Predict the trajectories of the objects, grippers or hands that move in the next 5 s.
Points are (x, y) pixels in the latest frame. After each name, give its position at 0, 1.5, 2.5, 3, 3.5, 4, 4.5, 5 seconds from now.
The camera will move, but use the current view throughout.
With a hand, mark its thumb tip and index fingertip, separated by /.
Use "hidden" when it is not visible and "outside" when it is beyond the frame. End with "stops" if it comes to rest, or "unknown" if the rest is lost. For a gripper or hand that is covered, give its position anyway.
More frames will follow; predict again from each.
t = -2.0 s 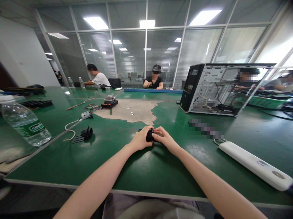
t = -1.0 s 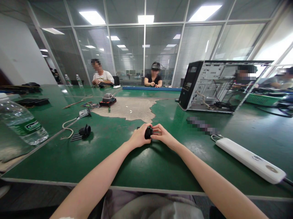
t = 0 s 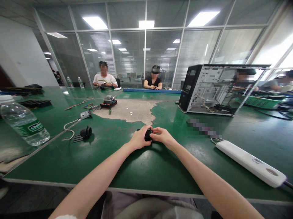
left hand: (150, 142)/(153, 128) (150, 131)/(153, 128) (152, 141)/(153, 129) stops

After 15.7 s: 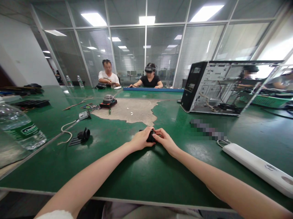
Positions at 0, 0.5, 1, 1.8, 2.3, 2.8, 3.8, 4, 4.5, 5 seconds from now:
right hand: (154, 135)/(154, 133) (154, 138)/(154, 135) (154, 139)/(152, 134) (154, 142)/(155, 138) (154, 144)/(155, 138) (154, 144)/(156, 138) (153, 144)/(156, 139) (154, 140)/(156, 138) stops

